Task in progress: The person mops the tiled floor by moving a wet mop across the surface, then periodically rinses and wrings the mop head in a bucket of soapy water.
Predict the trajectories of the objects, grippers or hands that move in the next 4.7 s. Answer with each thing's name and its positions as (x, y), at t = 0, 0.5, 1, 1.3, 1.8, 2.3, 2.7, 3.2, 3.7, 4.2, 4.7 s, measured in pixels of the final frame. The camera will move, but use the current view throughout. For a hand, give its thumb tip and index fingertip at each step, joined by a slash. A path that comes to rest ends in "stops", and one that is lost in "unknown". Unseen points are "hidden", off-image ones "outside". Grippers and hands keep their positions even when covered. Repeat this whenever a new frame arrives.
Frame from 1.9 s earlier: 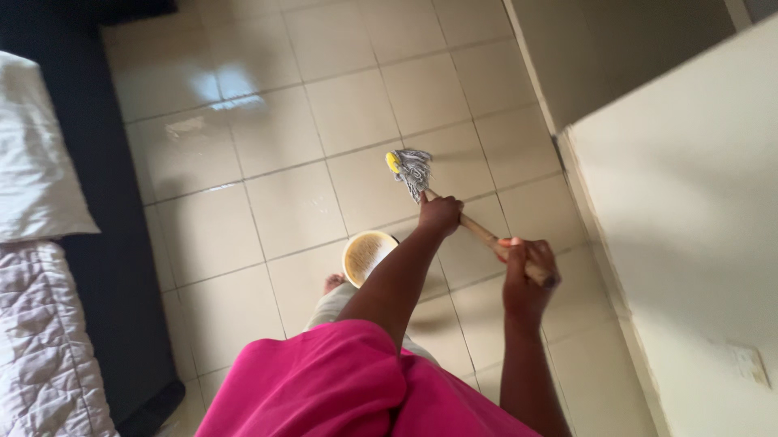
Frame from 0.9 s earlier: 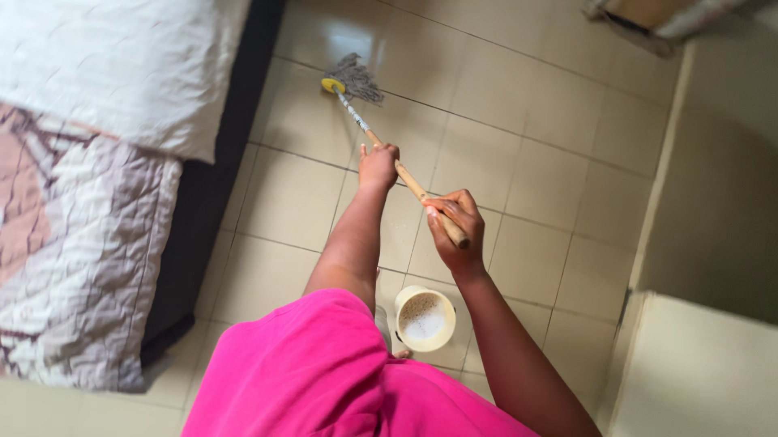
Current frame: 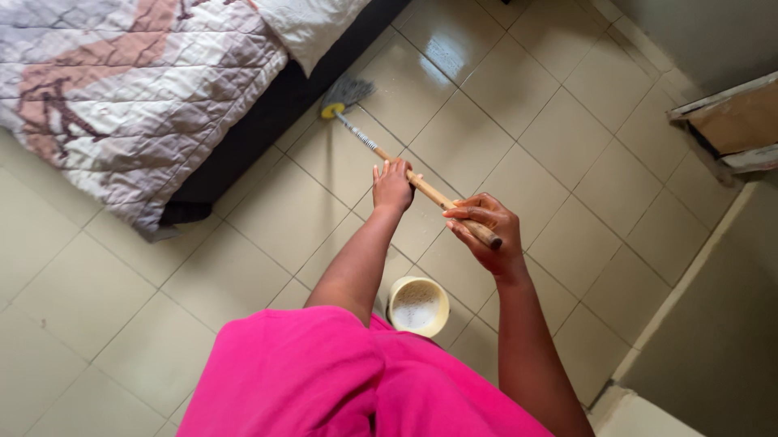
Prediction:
string mop with wooden handle: (382, 154) (336, 239) (376, 143) (432, 98) (485, 133) (431, 190) (497, 308) (495, 393) (421, 300) (497, 292) (486, 306)
left hand: (421, 175)/(408, 169) (389, 231)/(378, 223) (425, 166)/(422, 146) (465, 142)/(467, 127) (500, 191)/(501, 185) (462, 233)/(451, 228) (514, 335)/(508, 329) (487, 368)/(493, 357) (453, 314)/(448, 303) (476, 298)/(465, 280) (433, 282)/(443, 296)
right hand: (448, 223)/(448, 211) (437, 289)/(438, 282) (471, 193)/(478, 182) (506, 160)/(509, 150) (552, 205)/(557, 207) (527, 285)/(526, 280) outside/(571, 435) outside (522, 426)/(520, 421) (538, 327)/(548, 324) (452, 289)/(457, 288)

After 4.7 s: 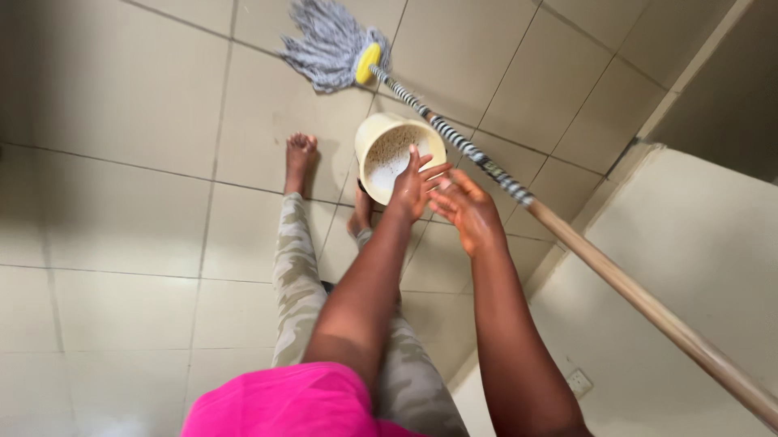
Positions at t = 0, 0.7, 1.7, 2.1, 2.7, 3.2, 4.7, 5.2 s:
string mop with wooden handle: (517, 192) (444, 158) (446, 251) (418, 245) (417, 274) (418, 273) (401, 265) (429, 276)
left hand: (411, 150)/(430, 158) (372, 183)/(393, 182) (401, 180)/(390, 181) (391, 189)/(377, 188) (402, 209)/(396, 204) (412, 219)/(411, 211) (383, 186)/(381, 187) (389, 180)/(402, 187)
right hand: (451, 178)/(456, 163) (416, 132)/(414, 117) (445, 262)/(447, 239) (411, 221)/(421, 202) (406, 240)/(413, 219) (410, 209)/(419, 197) (394, 175)/(399, 166) (423, 216)/(423, 203)

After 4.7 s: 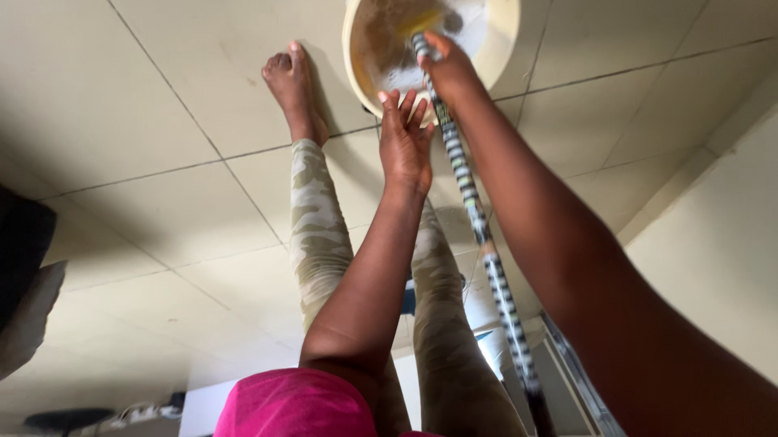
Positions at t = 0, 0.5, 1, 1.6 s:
string mop with wooden handle: (472, 200) (498, 242) (494, 262) (495, 265)
left hand: (380, 100)/(396, 93) (381, 89)/(426, 82) (452, 111)/(486, 95) (455, 103)/(454, 92)
right hand: (419, 56)/(426, 33) (461, 138)/(464, 104) (505, 106)/(488, 111) (438, 58)/(417, 38)

